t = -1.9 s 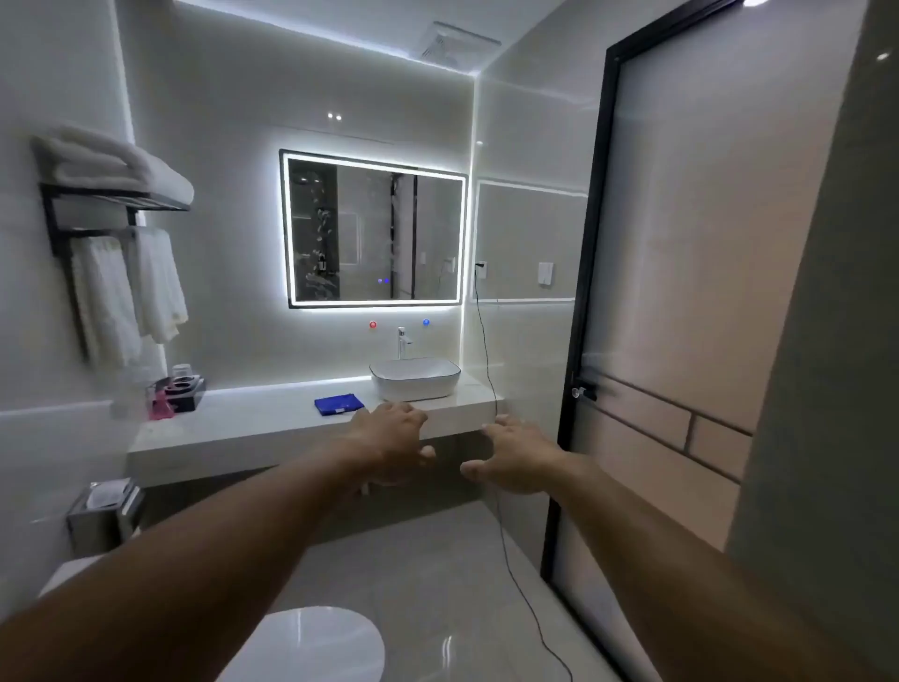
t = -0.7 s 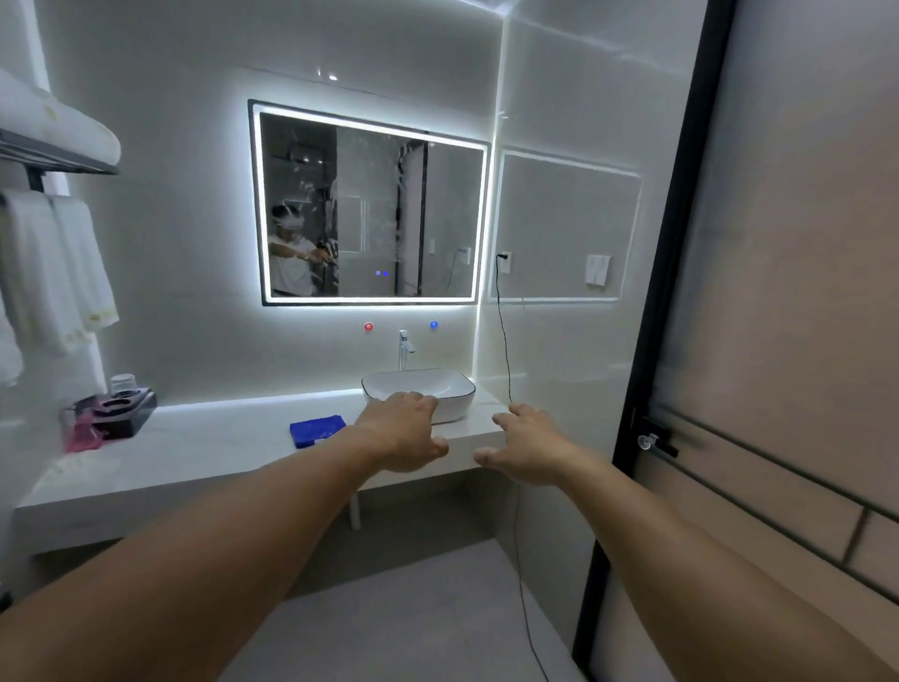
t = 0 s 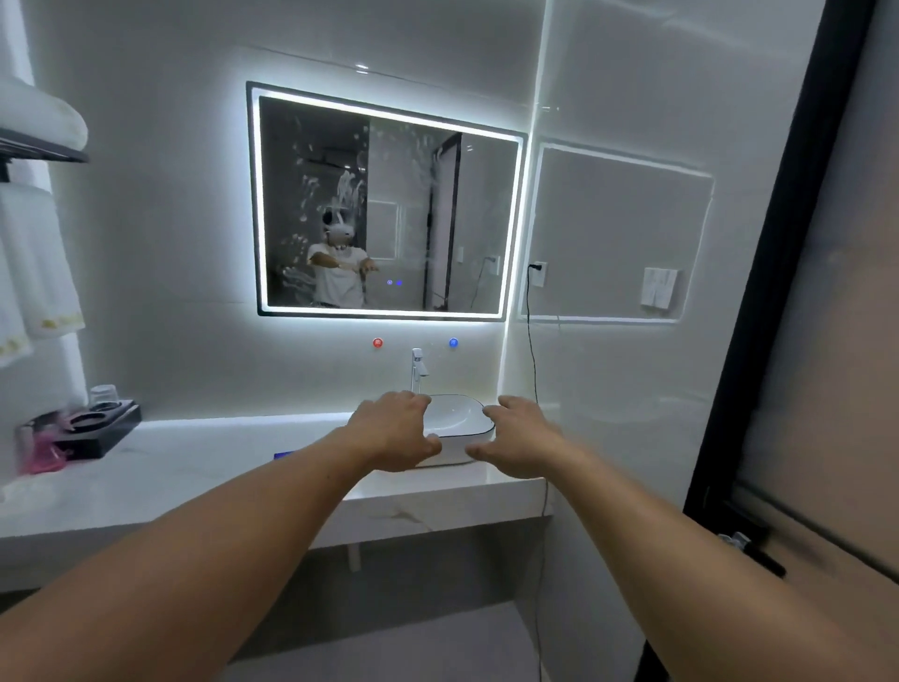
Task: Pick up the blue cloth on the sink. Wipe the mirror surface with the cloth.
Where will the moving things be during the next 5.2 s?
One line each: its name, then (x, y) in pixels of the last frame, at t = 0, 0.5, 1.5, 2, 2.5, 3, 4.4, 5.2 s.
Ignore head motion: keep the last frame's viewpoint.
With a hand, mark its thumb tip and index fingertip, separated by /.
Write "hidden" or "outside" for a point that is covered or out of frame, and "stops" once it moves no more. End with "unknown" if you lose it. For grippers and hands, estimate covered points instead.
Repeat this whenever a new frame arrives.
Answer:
blue cloth: (284, 456) (284, 456) (284, 456) (284, 456) (284, 456) (308, 457) (271, 292) (269, 289)
left hand: (439, 438)/(429, 396) (381, 390)/(373, 369) (319, 353)/(310, 340) (297, 373)/(290, 364) (296, 420)/(292, 414) (294, 458)/(291, 456) (265, 286)/(262, 283) (249, 271)/(249, 269)
right hand: (464, 445)/(485, 402) (405, 395)/(417, 371) (333, 357)/(336, 344) (302, 375)/(310, 365) (308, 423)/(313, 422) (313, 456)/(314, 458) (297, 288)/(294, 288) (254, 307)/(258, 288)

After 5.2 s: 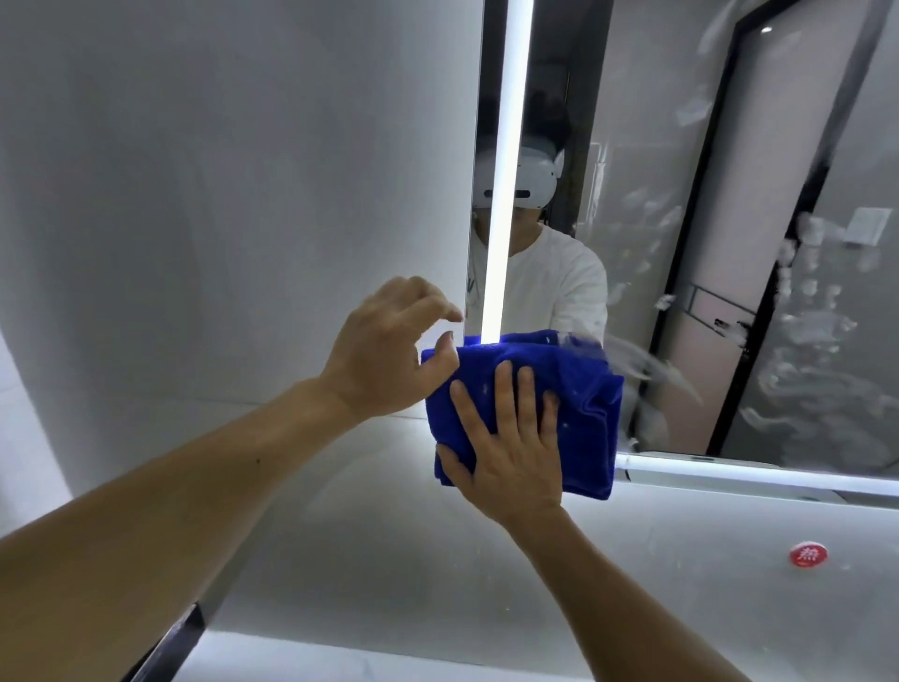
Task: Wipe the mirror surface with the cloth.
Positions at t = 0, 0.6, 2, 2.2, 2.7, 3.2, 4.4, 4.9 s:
blue cloth: (523, 419) (546, 292) (539, 418) (583, 281) (555, 306) outside outside outside
left hand: (450, 332)/(449, 322) (425, 265)/(423, 234) (434, 252)/(421, 180) (438, 235)/(426, 160) (452, 197)/(441, 117) (439, 108)/(424, 15) outside outside
right hand: (448, 432)/(466, 373) (470, 305)/(490, 235) (488, 439)/(486, 388) (509, 296)/(525, 227) (480, 325)/(496, 262) outside (496, 51)/outside outside

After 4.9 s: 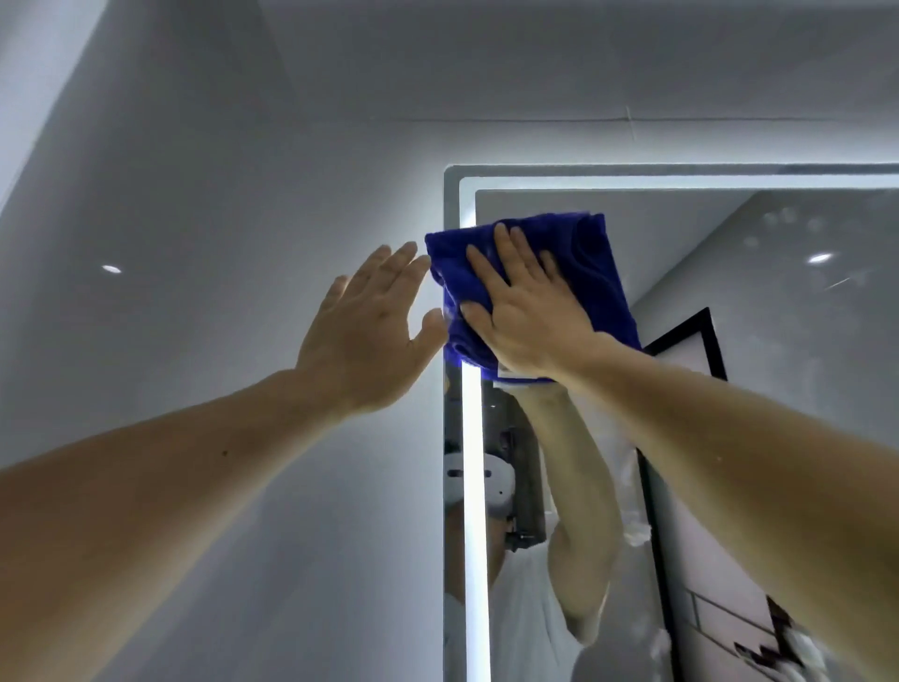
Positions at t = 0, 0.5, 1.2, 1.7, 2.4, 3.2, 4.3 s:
blue cloth: (532, 294) (531, 329) (560, 210) (555, 208) (572, 223) (595, 285) (612, 346)
left hand: (442, 304)/(425, 248) (424, 283)/(411, 235) (440, 267)/(429, 214) (417, 262)/(404, 208) (453, 261)/(435, 210) (477, 292)/(459, 237) (483, 366)/(463, 306)
right hand: (470, 292)/(478, 241) (458, 328)/(470, 273) (506, 181)/(530, 145) (492, 179)/(519, 142) (514, 210)/(528, 166) (530, 280)/(547, 222) (544, 343)/(567, 285)

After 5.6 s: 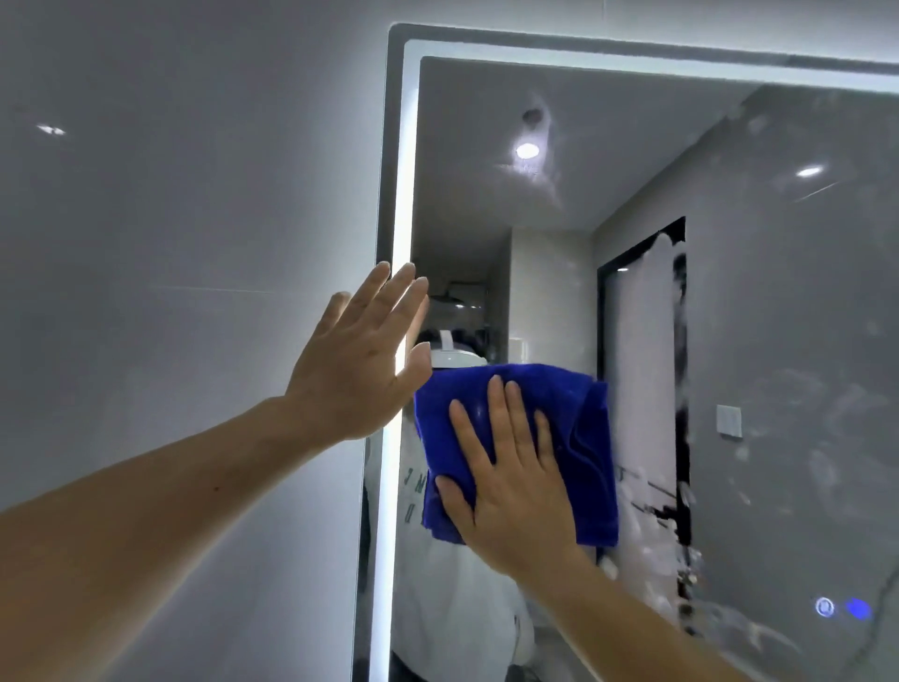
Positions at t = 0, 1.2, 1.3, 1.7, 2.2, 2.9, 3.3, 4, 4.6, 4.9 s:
blue cloth: (517, 456) (524, 660) outside (543, 493) outside (501, 625) (531, 510) (517, 541) (533, 333) (523, 461)
left hand: (428, 338)/(423, 275) (425, 467)/(411, 395) (426, 466)/(411, 393) (426, 443)/(408, 368) (416, 470)/(399, 394) (395, 453)/(381, 379) (407, 413)/(392, 339) (417, 380)/(411, 304) (414, 309)/(407, 239) (421, 304)/(416, 234)
right hand: (447, 466)/(465, 399) outside/(465, 617) outside (482, 509)/(491, 445) outside (440, 661)/(437, 585) (480, 536)/(468, 473) (458, 573)/(452, 499) (462, 335)/(485, 273) (459, 482)/(465, 417)

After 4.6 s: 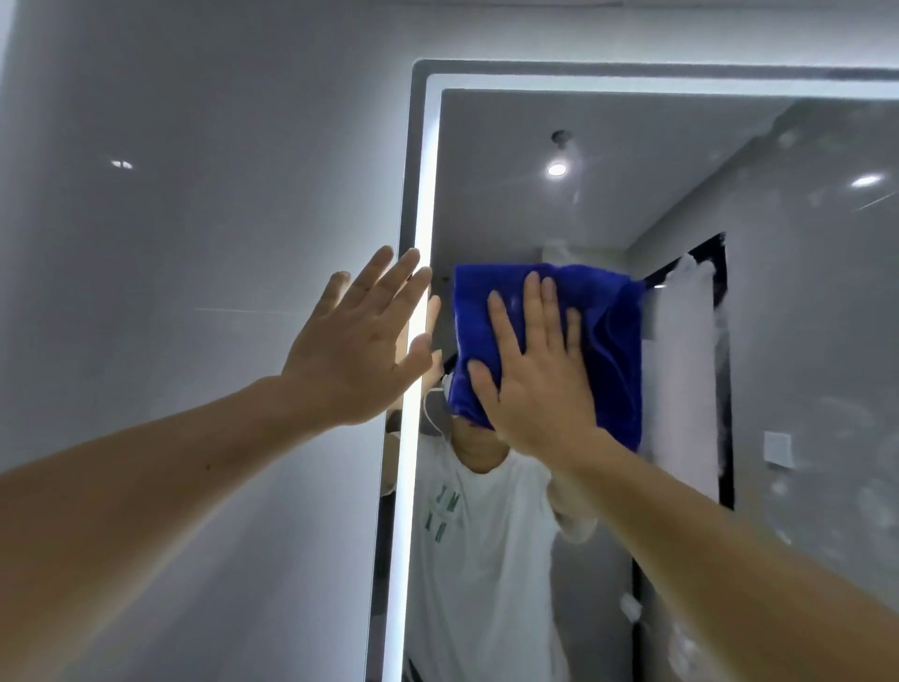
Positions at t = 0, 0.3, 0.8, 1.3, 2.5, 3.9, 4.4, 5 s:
blue cloth: (549, 352) (538, 482) (580, 255) (579, 284) (613, 128) (601, 175) (621, 148) (675, 119)
left hand: (427, 328)/(423, 260) (434, 324)/(432, 256) (450, 269)/(443, 204) (449, 201)/(445, 134) (453, 157)/(445, 93) (463, 188)/(457, 130) (488, 182)/(482, 119) (522, 172)/(513, 110)
right hand: (478, 353)/(501, 292) (473, 500)/(481, 435) (522, 251)/(539, 190) (515, 293)/(528, 234) (541, 112)/(570, 55) (539, 187)/(550, 117) (551, 140)/(586, 80) (610, 105)/(639, 45)

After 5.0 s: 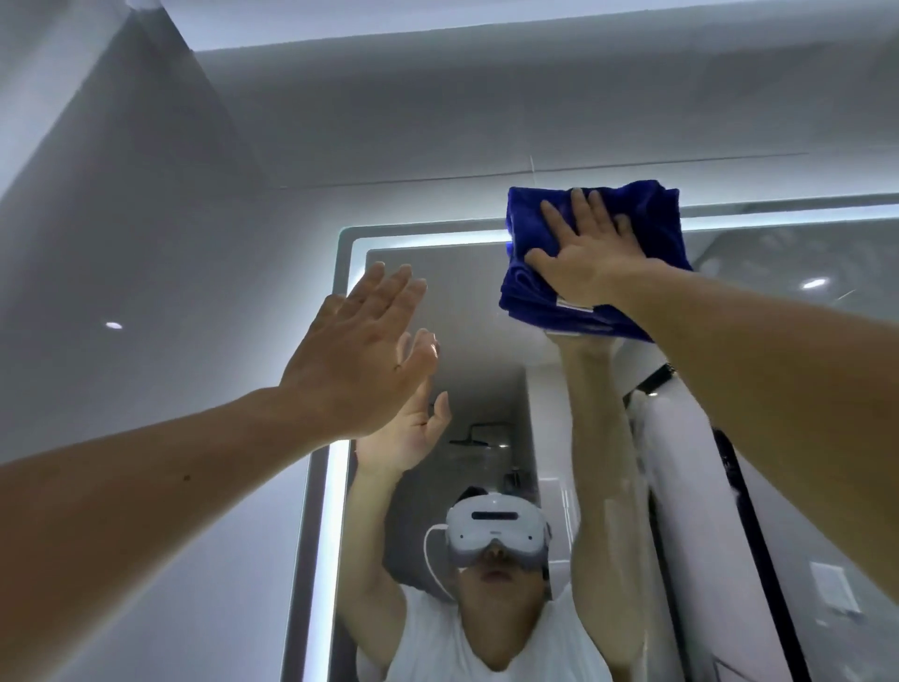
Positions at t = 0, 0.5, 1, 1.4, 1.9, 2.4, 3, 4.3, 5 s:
blue cloth: (596, 260) (587, 395) (587, 317) (562, 548) (575, 416) outside (620, 620) outside outside
left hand: (428, 330)/(421, 269) (464, 342)/(451, 286) (433, 367)/(422, 303) (412, 418)/(404, 351) (398, 501)/(393, 422) (421, 567)/(409, 477) (438, 611)/(421, 511) outside/(484, 640) outside/(484, 646)
right hand: (529, 253)/(548, 203) (497, 438)/(504, 345) (510, 312)/(528, 256) (480, 617)/(456, 520) (505, 440)/(501, 368) outside (529, 661)/(526, 552) outside outside

